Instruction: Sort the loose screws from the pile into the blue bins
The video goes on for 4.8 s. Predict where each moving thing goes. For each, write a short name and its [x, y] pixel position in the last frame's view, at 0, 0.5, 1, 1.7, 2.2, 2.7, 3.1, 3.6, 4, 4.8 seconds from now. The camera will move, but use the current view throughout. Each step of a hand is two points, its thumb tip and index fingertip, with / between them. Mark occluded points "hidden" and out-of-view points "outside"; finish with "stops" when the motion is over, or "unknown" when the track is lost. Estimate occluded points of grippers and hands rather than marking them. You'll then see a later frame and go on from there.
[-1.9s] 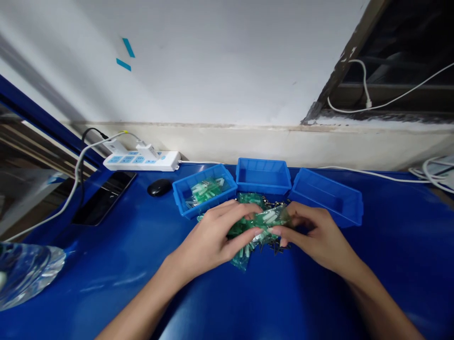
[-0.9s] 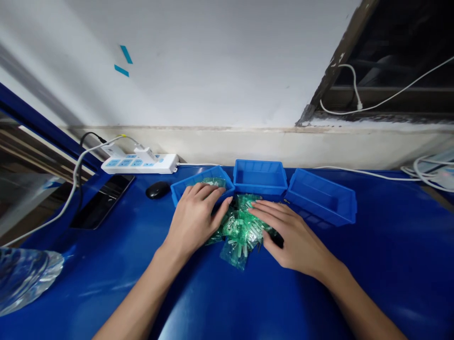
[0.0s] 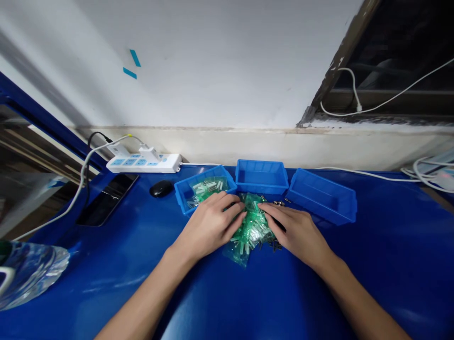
green bag of wall plugs: [253, 210] [254, 210] [254, 211] [207, 187] [207, 185] [207, 185] [207, 185] [207, 185] hidden hidden
green bag of wall plugs: hidden hidden hidden hidden hidden hidden [246, 207] [254, 211] [215, 182] [207, 185]
left hand: [245, 212]/[246, 209] [245, 212]/[246, 210] [251, 216]/[253, 202] [211, 190]/[221, 189] [235, 219]/[246, 214] [230, 226]/[245, 214] [232, 203]/[244, 200] [244, 211]/[252, 194] [205, 184]/[219, 180] [243, 226]/[251, 214]
right hand: [268, 215]/[252, 207] [268, 214]/[254, 206] [266, 216]/[268, 210] [266, 213]/[265, 198] [260, 220]/[251, 214] [266, 213]/[258, 208] [261, 217]/[256, 202] [259, 216]/[257, 208] [266, 208]/[265, 202] [266, 209]/[264, 203]

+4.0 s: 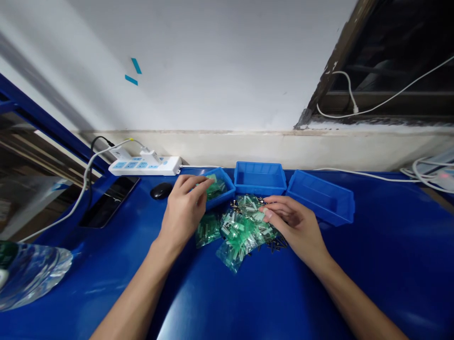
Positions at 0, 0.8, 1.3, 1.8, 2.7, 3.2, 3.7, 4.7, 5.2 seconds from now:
green bag of wall plugs: hidden hidden [249, 207] [253, 209] [208, 187] [207, 185] [207, 185] [207, 185] hidden
green bag of wall plugs: hidden hidden hidden hidden [250, 206] [250, 206] [250, 207] [253, 209] [211, 185]
left hand: [204, 187]/[218, 183] [241, 228]/[250, 215] [237, 230]/[251, 214] [234, 214]/[252, 206] [205, 184]/[211, 183] [234, 205]/[238, 196] [238, 211]/[250, 209] [244, 211]/[250, 201] [200, 196]/[204, 196]

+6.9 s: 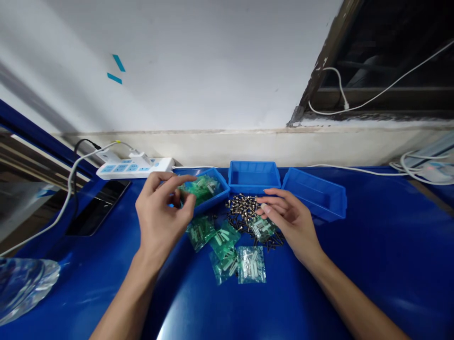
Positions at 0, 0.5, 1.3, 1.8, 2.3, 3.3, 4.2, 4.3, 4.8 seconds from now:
green bag of wall plugs: [251, 264] [250, 265] [248, 213] [205, 185] [196, 187] [196, 187] hidden hidden hidden
green bag of wall plugs: [263, 228] [263, 228] [263, 228] [258, 228] [259, 223] [238, 205] [206, 184] stops
left hand: [185, 192]/[197, 179] [210, 193]/[214, 192] [241, 216]/[246, 212] [195, 190]/[210, 183] [221, 197]/[219, 197] [227, 204]/[242, 198] [225, 199]/[224, 188] [224, 198]/[221, 189] [219, 199]/[227, 196]
right hand: [262, 206]/[264, 194] [245, 264]/[240, 232] [254, 213]/[256, 216] [257, 214]/[263, 214] [251, 230]/[267, 220] [255, 215]/[260, 200] [245, 233]/[237, 226] [243, 236]/[234, 228] [241, 238]/[225, 239]

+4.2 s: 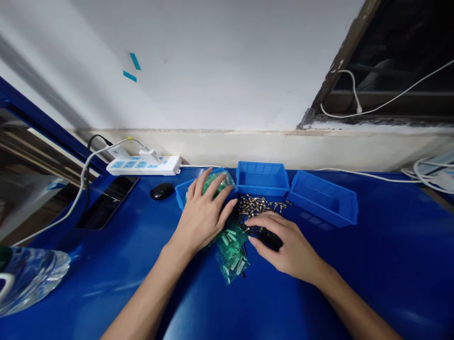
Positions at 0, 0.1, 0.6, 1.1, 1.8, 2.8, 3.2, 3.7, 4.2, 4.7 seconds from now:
green bag of wall plugs: [231, 240] [231, 240] [232, 244] [258, 216] [206, 189] [206, 189] [206, 189] [206, 189] hidden hidden
green bag of wall plugs: [233, 265] [233, 265] [233, 265] [233, 265] [233, 265] [234, 265] [245, 247] [262, 207] [224, 185] [216, 184]
green bag of wall plugs: [211, 234] [211, 234] [211, 234] [211, 234] [211, 234] hidden hidden [231, 222] [234, 225] [234, 225]
left hand: [233, 199]/[232, 188] [233, 198]/[229, 189] [230, 199]/[237, 196] [249, 217]/[253, 206] [189, 198]/[201, 183] [228, 220]/[229, 229] [219, 241]/[224, 237] [251, 220]/[249, 216] [224, 196]/[230, 196] [214, 194]/[218, 188]
right hand: [253, 235]/[245, 226] [251, 237]/[243, 229] [249, 239]/[233, 239] [261, 218]/[262, 211] [269, 212]/[265, 205] [243, 280]/[233, 249] [253, 244]/[244, 246] [267, 215]/[268, 211] [263, 214]/[262, 212] [267, 213]/[264, 213]

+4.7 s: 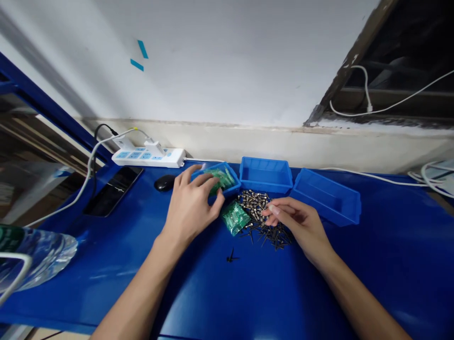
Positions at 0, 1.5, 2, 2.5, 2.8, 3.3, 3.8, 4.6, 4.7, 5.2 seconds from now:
green bag of wall plugs: [236, 218] [222, 179] [212, 182] [212, 182] [212, 182] [212, 182] hidden hidden hidden hidden
green bag of wall plugs: hidden [233, 218] [235, 220] [249, 202] [257, 213] [196, 173] [203, 183] [200, 188] stops
left hand: [218, 188]/[221, 182] [218, 184]/[224, 185] [232, 220]/[243, 218] [242, 204]/[250, 185] [256, 210]/[256, 190] [194, 173]/[197, 164] [202, 181]/[199, 183] [221, 214]/[232, 215] [226, 211]/[236, 215] [261, 220]/[250, 210]
right hand: [270, 208]/[267, 208] [263, 213]/[260, 210] [260, 215]/[256, 213] [260, 217]/[256, 200] [258, 221]/[257, 221] [264, 211]/[261, 206] [266, 210]/[261, 206] [264, 209]/[261, 207] [264, 209]/[261, 207] [259, 223]/[255, 217]

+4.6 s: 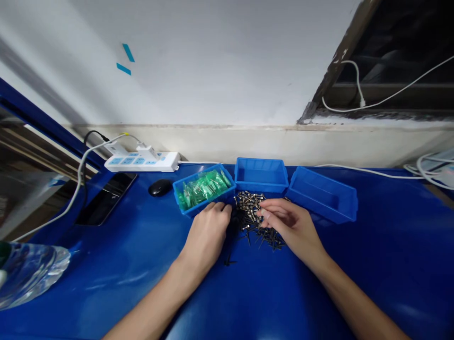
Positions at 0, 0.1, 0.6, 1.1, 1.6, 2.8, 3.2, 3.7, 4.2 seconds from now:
small metal screw: hidden hidden [254, 219] [281, 199] hidden hidden hidden [331, 205] [331, 205]
left hand: [218, 217]/[229, 218] [222, 214]/[233, 217] [257, 222]/[245, 212] [268, 240]/[267, 224] [273, 228]/[266, 218] [242, 233]/[238, 232] [233, 232]/[234, 232] [234, 234]/[233, 234] [230, 236]/[228, 235]
right hand: [260, 210]/[257, 208] [259, 211]/[257, 208] [255, 225]/[251, 219] [283, 196]/[283, 193] [297, 187]/[293, 185] [281, 227]/[274, 217] [278, 231]/[270, 224] [265, 225]/[260, 223] [253, 225]/[245, 228]

